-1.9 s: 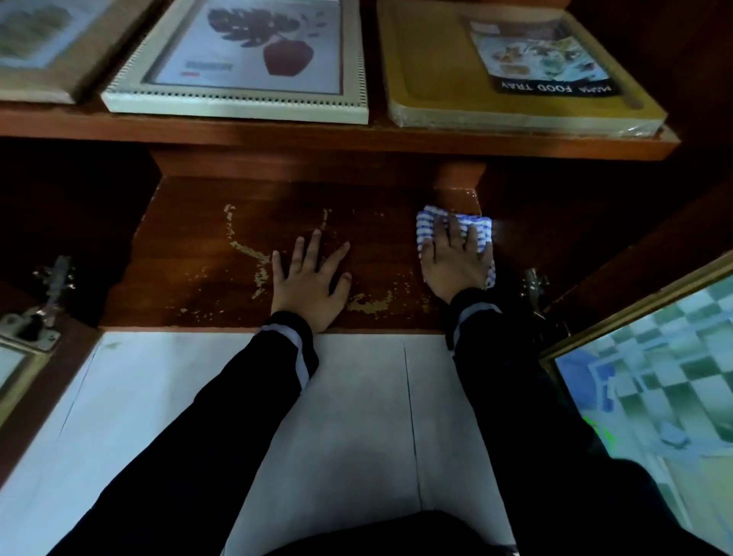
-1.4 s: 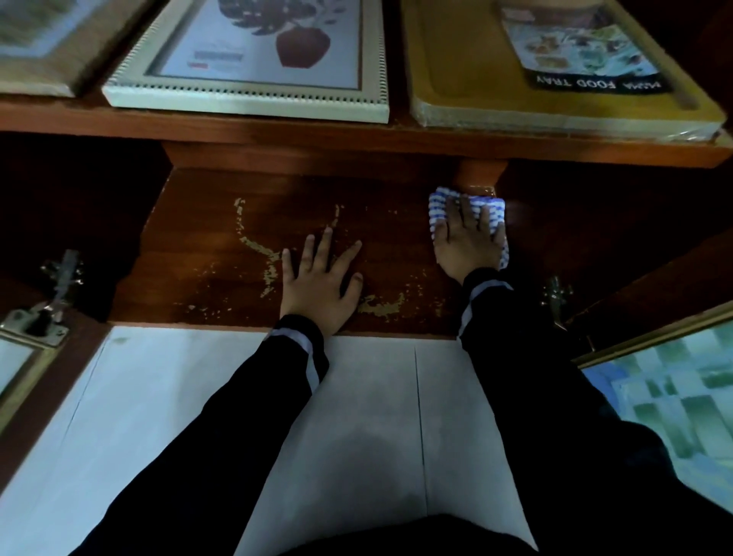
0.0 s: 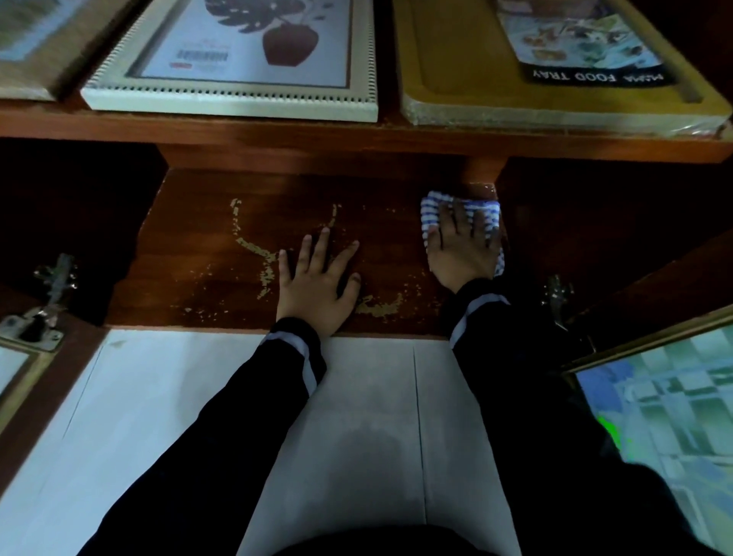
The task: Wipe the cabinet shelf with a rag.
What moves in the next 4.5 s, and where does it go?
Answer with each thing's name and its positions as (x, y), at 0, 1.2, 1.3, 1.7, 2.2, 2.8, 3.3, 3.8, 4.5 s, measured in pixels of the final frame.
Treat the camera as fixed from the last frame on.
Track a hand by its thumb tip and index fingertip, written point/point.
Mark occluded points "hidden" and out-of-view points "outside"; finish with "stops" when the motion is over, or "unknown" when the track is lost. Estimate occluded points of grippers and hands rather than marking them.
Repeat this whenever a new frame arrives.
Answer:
blue and white checkered rag: (462, 228) (431, 265) (430, 270) (417, 264) (410, 269) (403, 276) (395, 271) (389, 262) (393, 251)
left hand: (354, 272)/(353, 236) (350, 269)/(352, 238) (348, 268)/(350, 240) (339, 273)/(337, 240) (327, 282)/(328, 253) (324, 286)/(328, 249) (321, 278)/(319, 242) (324, 278)/(321, 242) (325, 270)/(314, 232)
right hand: (435, 228)/(446, 203) (402, 268)/(413, 236) (401, 274)/(410, 242) (391, 266)/(397, 236) (384, 274)/(384, 241) (376, 282)/(377, 247) (367, 276)/(373, 239) (358, 267)/(368, 231) (364, 255)/(373, 222)

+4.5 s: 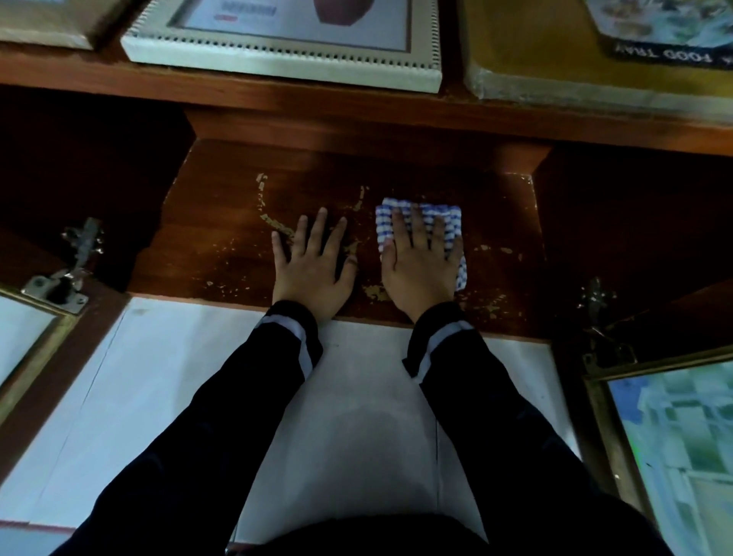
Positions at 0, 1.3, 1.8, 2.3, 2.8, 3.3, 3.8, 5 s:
blue and white checkered rag: (420, 238) (424, 191) (423, 214) (429, 233) (457, 253) (466, 232) (467, 222) (501, 265)
left hand: (349, 254)/(340, 213) (351, 253)/(341, 214) (350, 253)/(341, 214) (349, 253)/(341, 216) (385, 260)/(379, 222) (386, 261)/(381, 221) (387, 264)/(381, 224) (378, 282)/(376, 246)
right hand: (390, 241)/(402, 207) (395, 193)/(405, 167) (393, 214)/(403, 185) (399, 233)/(409, 202) (426, 251)/(440, 217) (436, 231)/(449, 199) (438, 223)/(451, 192) (468, 263)/(484, 229)

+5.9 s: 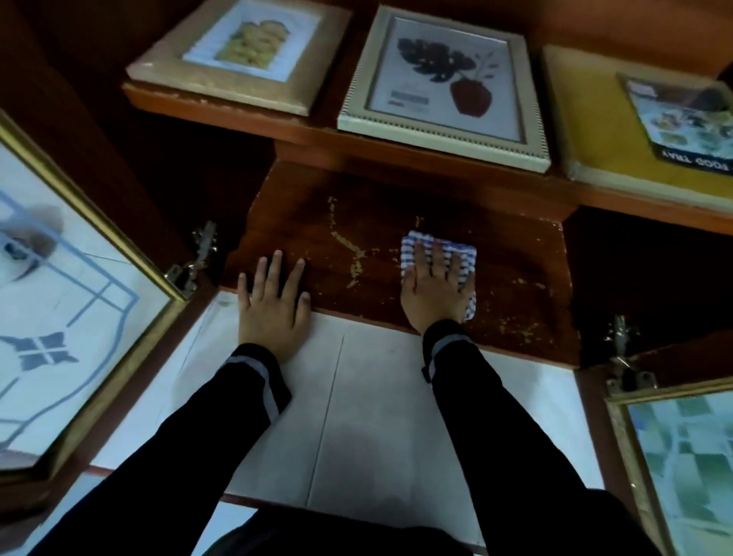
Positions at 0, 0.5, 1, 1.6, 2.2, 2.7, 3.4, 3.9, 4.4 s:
blue and white checkered rag: (439, 271) (393, 260) (361, 267) (368, 264) (365, 261) (349, 261) (378, 248) (399, 237) (403, 224)
left hand: (304, 293)/(295, 261) (301, 292)/(294, 262) (301, 295)/(295, 264) (298, 290)/(286, 260) (289, 288)/(273, 258) (290, 289)/(273, 259) (308, 298)/(303, 267) (304, 294)/(302, 266) (303, 292)/(302, 264)
right hand: (410, 269)/(421, 242) (368, 264)/(372, 235) (338, 273)/(339, 242) (347, 277)/(340, 249) (337, 264)/(346, 233) (327, 271)/(324, 235) (362, 255)/(355, 225) (380, 240)/(382, 215) (383, 227)/(395, 205)

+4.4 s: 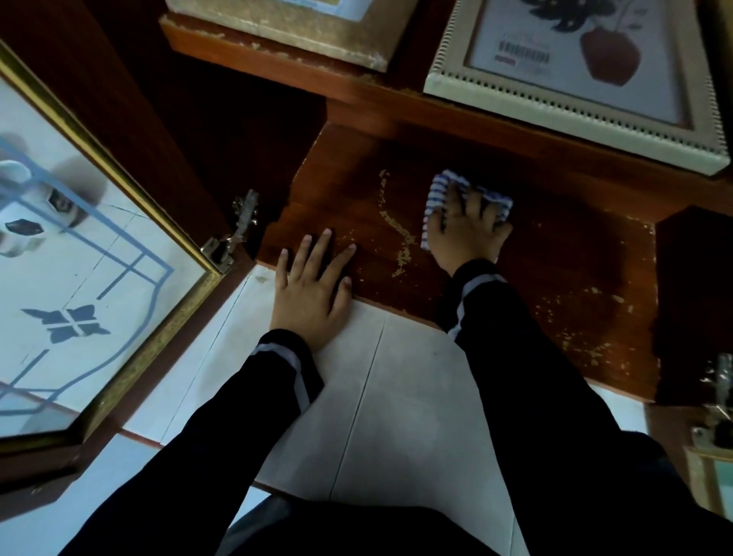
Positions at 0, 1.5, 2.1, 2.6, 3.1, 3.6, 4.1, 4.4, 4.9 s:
blue and white checkered rag: (465, 210) (437, 202) (413, 227) (386, 239) (329, 234) (312, 240) (317, 239) (331, 226) (359, 215)
left hand: (346, 277)/(348, 245) (344, 275)/(344, 243) (333, 282)/(322, 245) (298, 312)/(280, 266) (257, 302)/(200, 262) (255, 300)/(201, 263) (261, 306)/(206, 262) (291, 301)/(265, 252) (318, 277)/(287, 236)
right hand: (441, 211)/(457, 186) (414, 204)/(419, 172) (386, 229)/(391, 195) (356, 246)/(359, 210) (307, 248)/(289, 216) (293, 251)/(267, 235) (309, 250)/(272, 245) (316, 236)/(285, 219) (342, 223)/(320, 199)

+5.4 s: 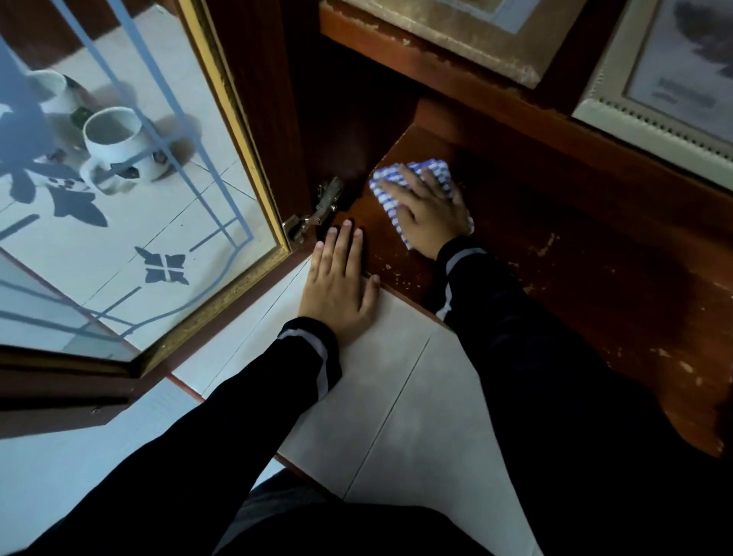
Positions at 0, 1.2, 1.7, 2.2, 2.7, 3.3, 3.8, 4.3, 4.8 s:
blue and white checkered rag: (419, 199) (434, 174) (432, 164) (419, 188) (418, 220) (452, 249) (467, 277) (542, 314) (640, 361)
left hand: (376, 272)/(354, 228) (374, 274)/(355, 231) (375, 274)/(356, 229) (375, 273)/(363, 233) (370, 271)/(363, 241) (375, 277)/(375, 240) (402, 280)/(397, 245) (469, 309)/(463, 265) (502, 331)/(502, 287)
right hand: (403, 207)/(384, 180) (414, 162)/(435, 143) (408, 159)/(412, 134) (394, 187)/(398, 156) (397, 223)/(394, 189) (425, 243)/(440, 210) (445, 275)/(447, 245) (520, 306)/(533, 273) (613, 346)/(636, 317)

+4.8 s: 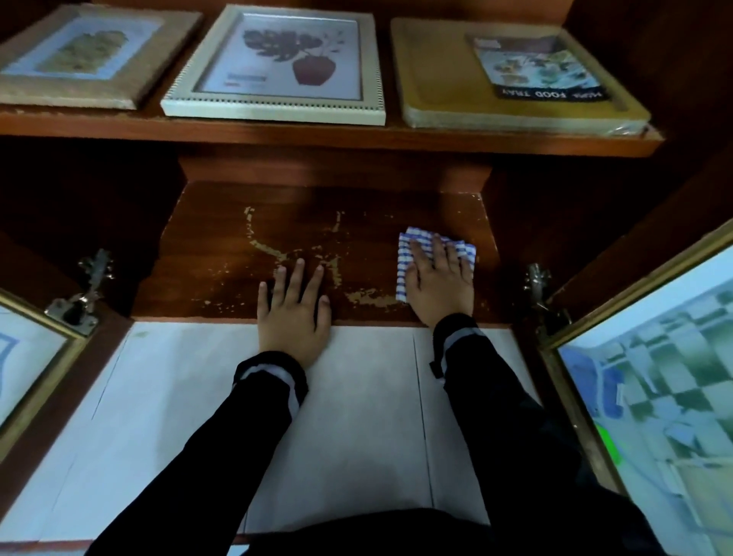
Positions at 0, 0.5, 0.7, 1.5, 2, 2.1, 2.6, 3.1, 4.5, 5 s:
blue and white checkered rag: (435, 265) (437, 266) (437, 273) (451, 261) (459, 261) (461, 262) (463, 259) (463, 250) (442, 236) (456, 213)
left hand: (324, 298)/(316, 266) (323, 297)/(316, 265) (323, 298)/(317, 267) (322, 297)/(317, 269) (322, 297)/(316, 269) (321, 298)/(315, 269) (322, 298)/(315, 269) (322, 298)/(315, 269) (330, 278)/(325, 251) (330, 277)/(325, 250)
right hand: (412, 264)/(418, 237) (413, 266)/(423, 239) (416, 273)/(420, 243) (430, 261)/(430, 236) (441, 260)/(436, 237) (441, 260)/(442, 234) (445, 257)/(448, 232) (445, 248)/(449, 224) (422, 236)/(425, 212) (435, 213)/(440, 193)

